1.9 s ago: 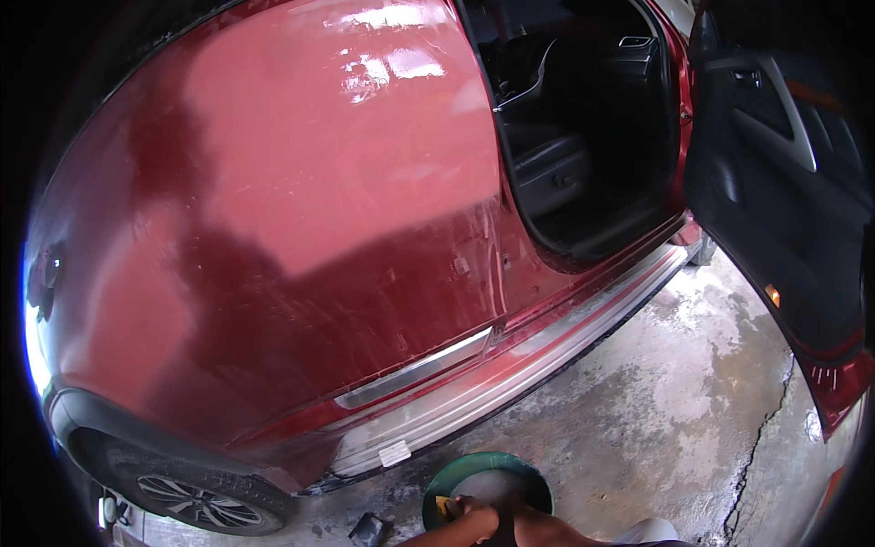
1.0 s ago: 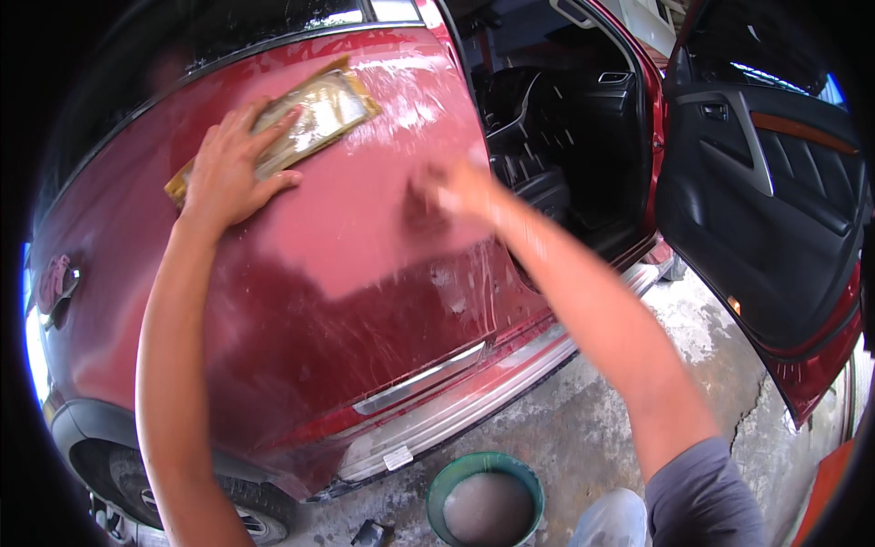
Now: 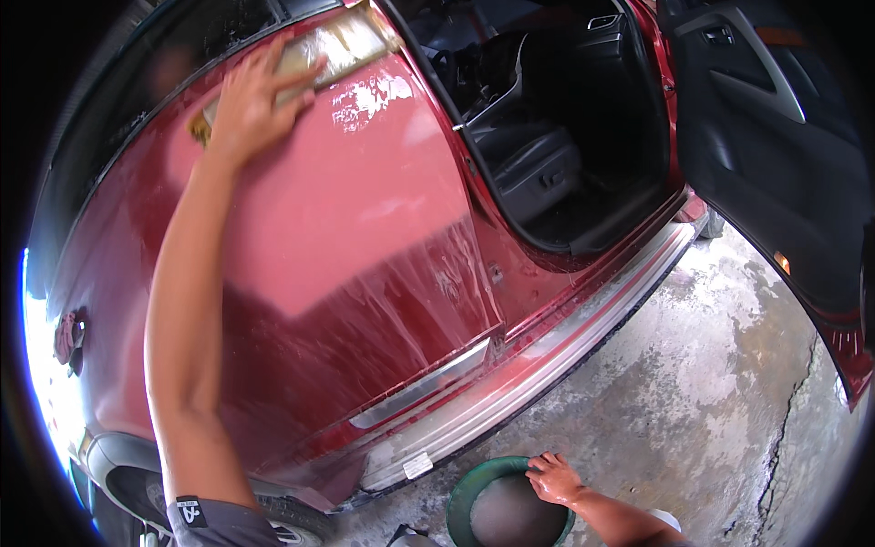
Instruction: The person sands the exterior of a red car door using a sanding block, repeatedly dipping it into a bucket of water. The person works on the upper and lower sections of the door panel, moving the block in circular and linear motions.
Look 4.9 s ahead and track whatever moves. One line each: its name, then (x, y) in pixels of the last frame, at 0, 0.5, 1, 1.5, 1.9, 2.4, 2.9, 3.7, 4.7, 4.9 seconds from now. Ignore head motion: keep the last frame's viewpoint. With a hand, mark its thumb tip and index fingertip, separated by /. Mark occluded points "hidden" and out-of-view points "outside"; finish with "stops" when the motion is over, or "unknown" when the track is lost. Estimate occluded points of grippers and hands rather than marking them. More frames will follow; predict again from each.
long yellowish sanding block: (294, 71) (293, 71) (341, 205) (365, 193) (322, 62) (385, 128) (404, 166) (387, 139) (352, 103) (357, 226)
left hand: (301, 97)/(318, 62) (305, 91)/(318, 57) (342, 227)/(366, 198) (367, 208)/(389, 177) (345, 70)/(359, 38) (396, 153)/(420, 122) (410, 187)/(431, 154) (387, 154)/(406, 118) (365, 131)/(379, 98) (356, 248)/(380, 218)

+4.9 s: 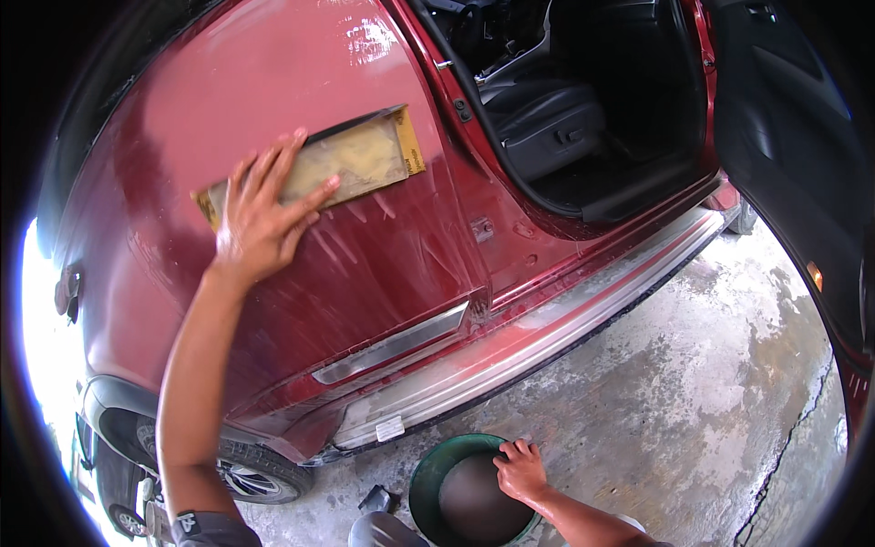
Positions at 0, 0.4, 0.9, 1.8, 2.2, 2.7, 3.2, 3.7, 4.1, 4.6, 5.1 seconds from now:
long yellowish sanding block: (312, 172) (303, 70) (254, 60) (319, 204) (280, 110) (255, 76) (228, 119) (277, 70) (285, 181) (249, 59) (258, 77)
left hand: (311, 195)/(336, 163) (314, 95)/(336, 58) (323, 51)/(332, 17) (322, 227)/(346, 198) (316, 115)/(335, 78) (324, 82)/(337, 51) (331, 103)/(344, 71) (311, 95)/(330, 59) (297, 203)/(321, 172) (270, 82)/(281, 41) (247, 129)/(241, 74)
right hand: (502, 471)/(500, 465) (499, 471)/(499, 467) (496, 472)/(496, 468) (502, 473)/(500, 468) (502, 472)/(499, 467) (500, 472)/(496, 468) (502, 472)/(498, 467) (493, 471)/(491, 463) (409, 278)/(398, 212) (288, 72)/(281, 30) (316, 96)/(277, 62)

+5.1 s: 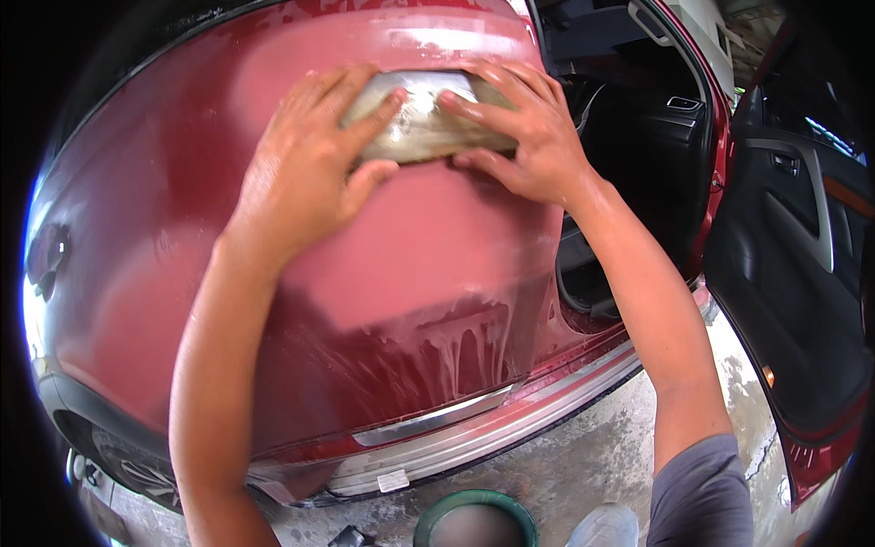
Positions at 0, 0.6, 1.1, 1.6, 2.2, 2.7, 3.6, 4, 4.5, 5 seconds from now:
long yellowish sanding block: (417, 119) (391, 94) (384, 62) (429, 81) (492, 125) (484, 63) (485, 77) (481, 75) (489, 156) (432, 130)
left hand: (387, 175)/(408, 107) (343, 149)/(359, 81) (340, 110)/(358, 48) (401, 126)/(416, 62) (461, 148)/(475, 93) (466, 102)/(483, 49) (466, 112)/(484, 59) (455, 116)/(470, 62) (452, 186)/(476, 128) (391, 179)/(411, 115)
right hand: (463, 171)/(445, 114) (426, 134)/(402, 85) (416, 99)/(395, 53) (474, 120)/(455, 71) (525, 153)/(510, 108) (530, 109)/(515, 62) (528, 117)/(517, 71) (519, 117)/(507, 73) (515, 184)/(504, 138) (467, 167)/(450, 120)

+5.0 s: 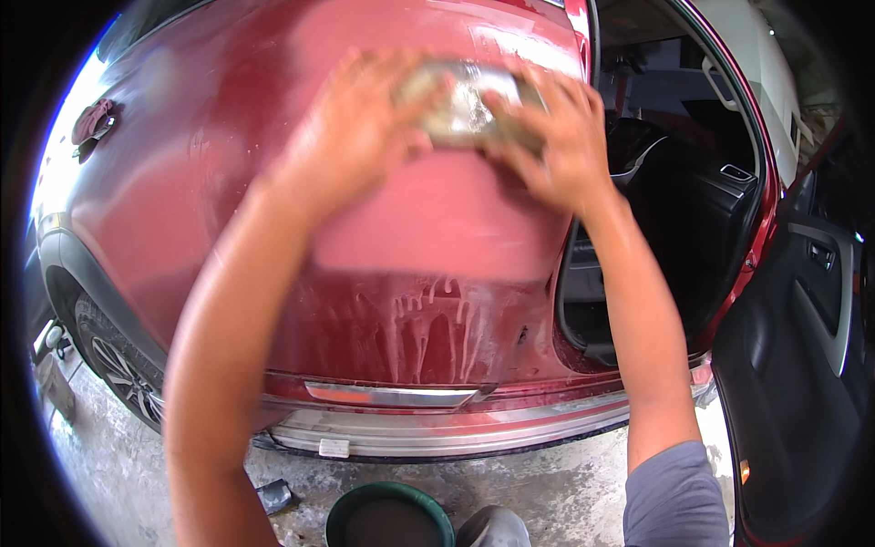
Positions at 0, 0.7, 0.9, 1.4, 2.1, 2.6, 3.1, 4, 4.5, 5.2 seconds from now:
long yellowish sanding block: (465, 104) (463, 206) (430, 87) (481, 210) (520, 89) (533, 87) (531, 123) (547, 156) (554, 190) (516, 113)
left hand: (414, 139)/(447, 83) (414, 223)/(447, 181) (384, 123)/(403, 73) (436, 236)/(463, 185) (473, 138)/(502, 86) (493, 119)/(530, 77) (488, 159)/(531, 114) (510, 167)/(546, 129) (511, 190)/(540, 157) (468, 144)/(499, 91)
right hand: (492, 150)/(485, 99) (487, 232)/(479, 183) (461, 126)/(450, 75) (503, 233)/(496, 190) (547, 153)/(543, 104) (554, 157)/(559, 110) (550, 185)/(557, 137) (565, 203)/(573, 158) (564, 221)/(571, 175) (547, 149)/(541, 101)

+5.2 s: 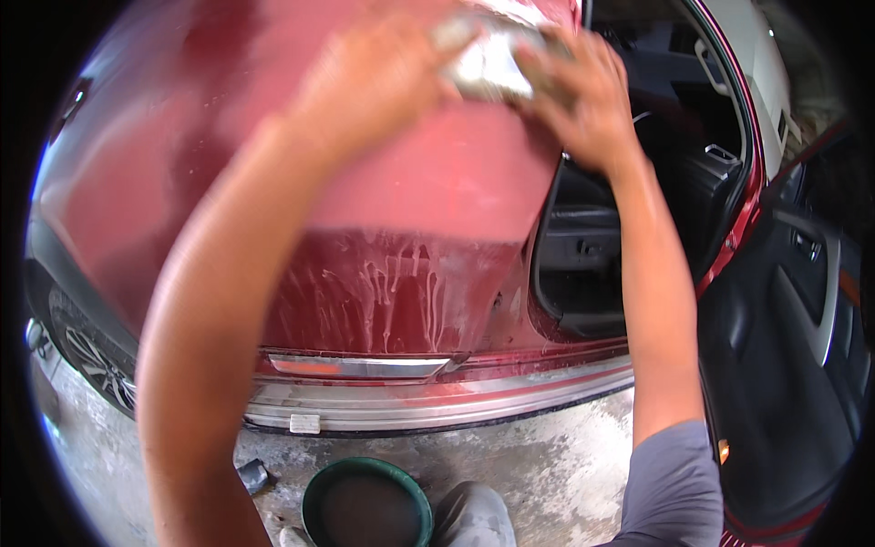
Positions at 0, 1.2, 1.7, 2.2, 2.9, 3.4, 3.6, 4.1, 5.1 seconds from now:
long yellowish sanding block: (485, 57) (372, 37) (400, 141) (402, 205) (356, 140) (393, 188) (319, 37) (343, 141) (377, 154)
left hand: (431, 88)/(468, 34) (302, 80)/(338, 23) (327, 177)/(354, 117) (350, 234)/(375, 181) (297, 177)/(326, 115) (337, 222)/(366, 169) (260, 87)/(286, 26) (290, 184)/(313, 124) (317, 171)/(344, 116)
right hand: (518, 98)/(514, 48) (405, 81)/(391, 28) (411, 172)/(398, 125) (426, 231)/(417, 187) (378, 170)/(360, 120) (414, 220)/(400, 174) (351, 83)/(334, 31) (371, 175)/(351, 123) (396, 172)/(385, 118)

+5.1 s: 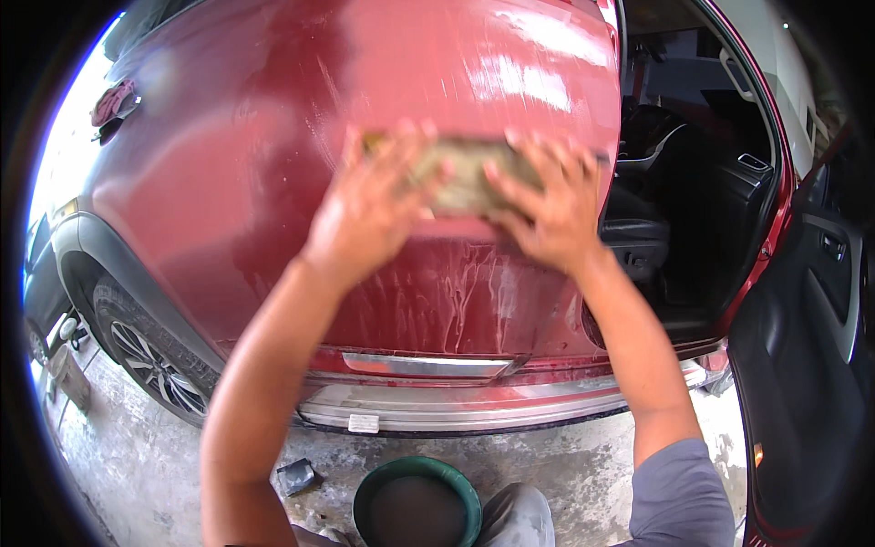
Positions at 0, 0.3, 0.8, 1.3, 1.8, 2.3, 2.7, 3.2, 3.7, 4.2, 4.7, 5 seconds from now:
long yellowish sanding block: (476, 175) (450, 37) (472, 151) (466, 212) (436, 124) (468, 21) (495, 186) (355, 489) (364, 513) (348, 495) (359, 523) (353, 513)
left hand: (421, 186)/(448, 141) (385, 65)/(413, 19) (417, 186)/(444, 140) (417, 248)/(446, 208) (377, 154)/(402, 106) (416, 54)/(436, 12) (422, 230)/(442, 168) (358, 517)/(360, 475) (374, 541)/(372, 502) (366, 518)/(348, 481) (377, 545)/(369, 521) (370, 538)/(364, 517)
right hand: (490, 191)/(483, 146) (469, 65)/(453, 22) (493, 191)/(482, 148) (483, 240)/(471, 202) (456, 163)/(441, 114) (493, 60)/(490, 22) (488, 220)/(494, 182) (392, 489)/(384, 467) (430, 510)/(439, 514) (406, 496)/(410, 502) (413, 519)/(420, 525) (422, 518)/(429, 524)

